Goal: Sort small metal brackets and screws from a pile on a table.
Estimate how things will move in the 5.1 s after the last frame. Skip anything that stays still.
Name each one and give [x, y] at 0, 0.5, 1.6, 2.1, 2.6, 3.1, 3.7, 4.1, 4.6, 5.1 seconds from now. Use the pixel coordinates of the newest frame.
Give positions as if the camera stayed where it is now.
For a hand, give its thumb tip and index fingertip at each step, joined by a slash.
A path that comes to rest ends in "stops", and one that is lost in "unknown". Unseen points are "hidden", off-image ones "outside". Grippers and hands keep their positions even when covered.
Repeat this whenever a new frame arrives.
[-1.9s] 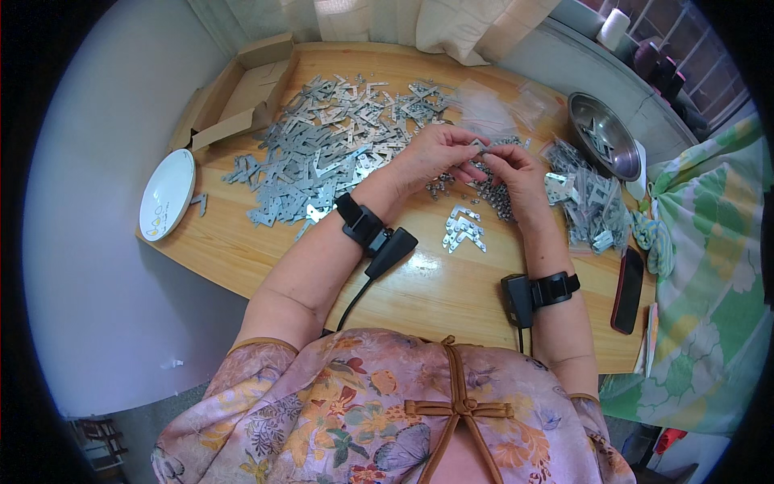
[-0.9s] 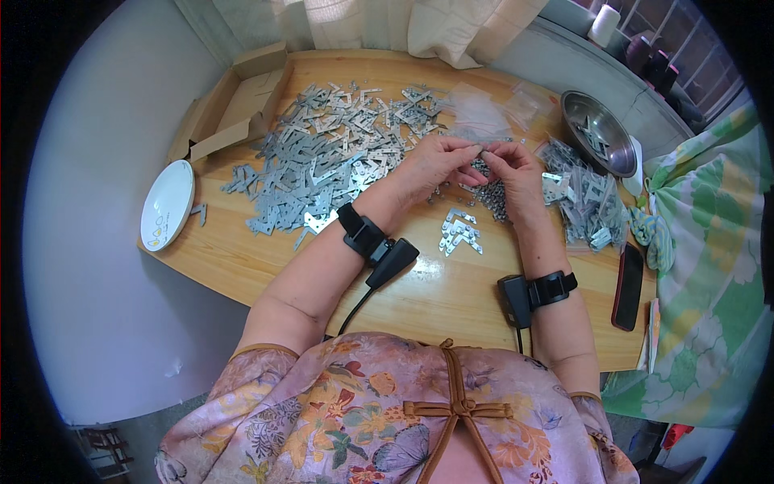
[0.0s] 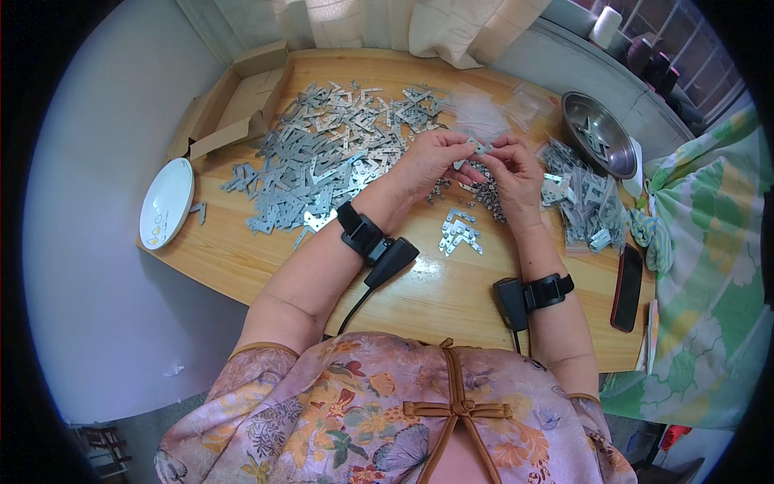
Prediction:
L-shaped metal bracket: [475, 146] [473, 147] [470, 145] [459, 139] [464, 140] [464, 145] [470, 149] [471, 147] [472, 153] [473, 154]
small metal screw: hidden hidden hidden hidden hidden [487, 150] [481, 150] [472, 155] [475, 152] [479, 150]
left hand: [472, 142]/[483, 146] [469, 142]/[479, 146] [468, 142]/[476, 146] [452, 130]/[461, 136] [458, 135]/[465, 145] [459, 140]/[466, 146] [467, 148]/[472, 150] [468, 146]/[472, 146] [472, 148]/[477, 148] [474, 147]/[480, 149]
right hand: [483, 158]/[491, 155] [482, 159]/[492, 155] [484, 157]/[488, 152] [475, 175]/[481, 165] [475, 175]/[482, 172] [489, 158]/[493, 153] [488, 155]/[491, 153] [483, 158]/[487, 156] unknown

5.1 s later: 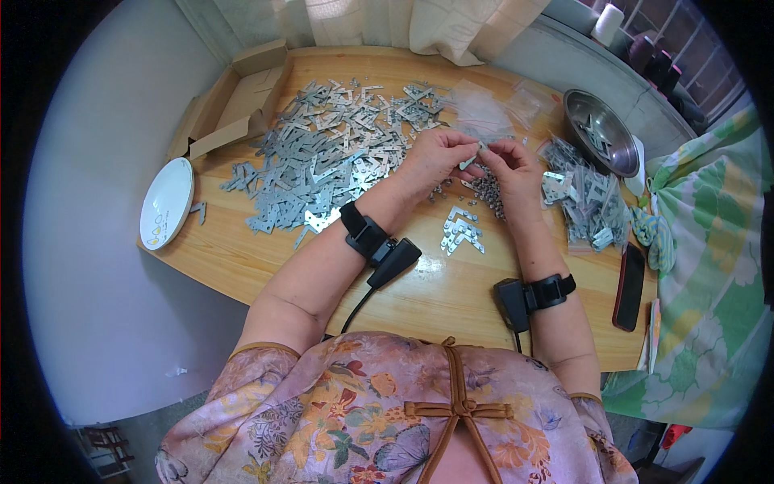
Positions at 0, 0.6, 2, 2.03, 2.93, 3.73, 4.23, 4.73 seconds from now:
left hand: [476, 145]/[483, 147] [481, 152]/[487, 142] [479, 155]/[477, 153] [479, 154]/[476, 152] [463, 131]/[470, 141] [476, 145]/[474, 153] [476, 152]/[470, 155] [481, 162]/[481, 169]
right hand: [484, 154]/[490, 150] [492, 149]/[494, 136] [463, 175]/[472, 132] [463, 175]/[473, 132] [479, 164]/[490, 127] [488, 154]/[502, 125] [480, 156]/[497, 124] [482, 155]/[492, 127]

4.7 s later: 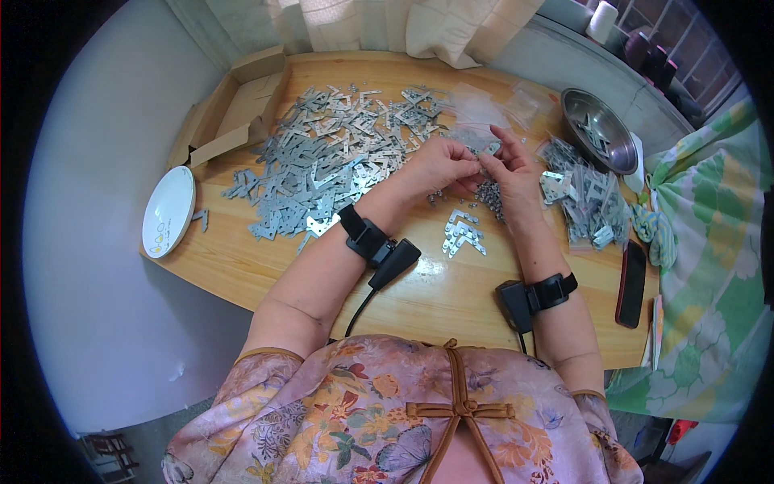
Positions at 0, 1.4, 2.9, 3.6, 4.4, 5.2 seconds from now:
L-shaped metal bracket: [486, 150] [465, 140] [480, 142] stops
left hand: [481, 164]/[481, 171] [464, 144]/[467, 140] [474, 151]/[482, 145] stops
right hand: [482, 158]/[490, 129] [479, 177]/[484, 172] [487, 160]/[490, 155] [484, 159]/[491, 153] [486, 159]/[489, 151] [484, 157]/[488, 143]

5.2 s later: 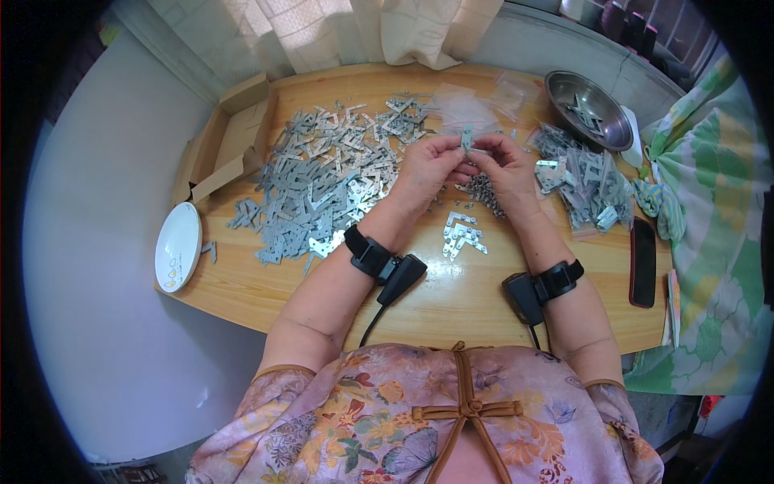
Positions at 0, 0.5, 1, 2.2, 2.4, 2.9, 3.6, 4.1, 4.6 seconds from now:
L-shaped metal bracket: [467, 142] [467, 140] [465, 144] [473, 161] [473, 162] [466, 148] [473, 153] [471, 155] [477, 146]
left hand: [463, 151]/[473, 141] [462, 150]/[472, 139] [462, 153]/[471, 148] [466, 156]/[470, 164] [469, 155]/[475, 160] [455, 144]/[462, 147] [463, 153]/[463, 153] [465, 159]/[461, 156] [461, 146]/[458, 147]
right hand: [473, 156]/[475, 141] [473, 153]/[472, 145] [471, 157]/[471, 144] [483, 147]/[492, 128] [481, 149]/[488, 131] [470, 160]/[474, 136] [466, 164]/[473, 130] [462, 172]/[466, 133] [467, 160]/[485, 119]

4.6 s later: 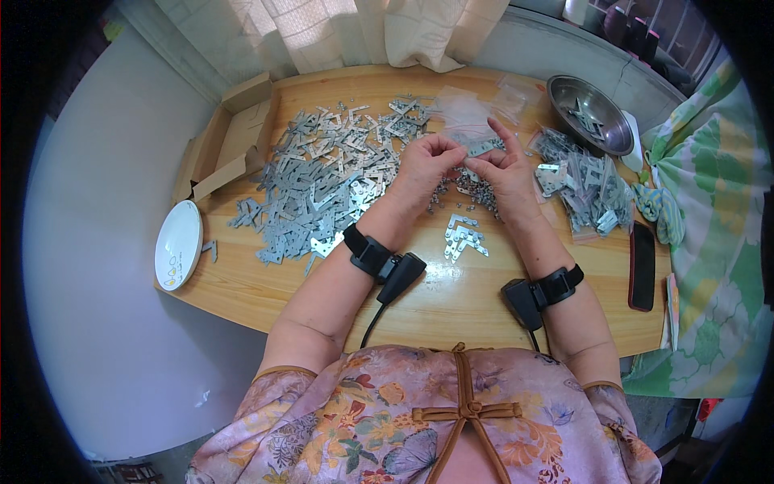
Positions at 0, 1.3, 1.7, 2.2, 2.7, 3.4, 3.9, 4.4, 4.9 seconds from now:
L-shaped metal bracket: [479, 149] [471, 148] [471, 145] [472, 145] [471, 145] [470, 146] [467, 142] [451, 145] [451, 145]
right hand: [469, 163]/[488, 123] [473, 163]/[486, 149] [475, 163]/[482, 158] [476, 163]/[482, 159] [475, 164]/[481, 161] [473, 164]/[480, 161] [484, 152]/[484, 160] [484, 157]/[486, 156] [479, 172]/[484, 170]

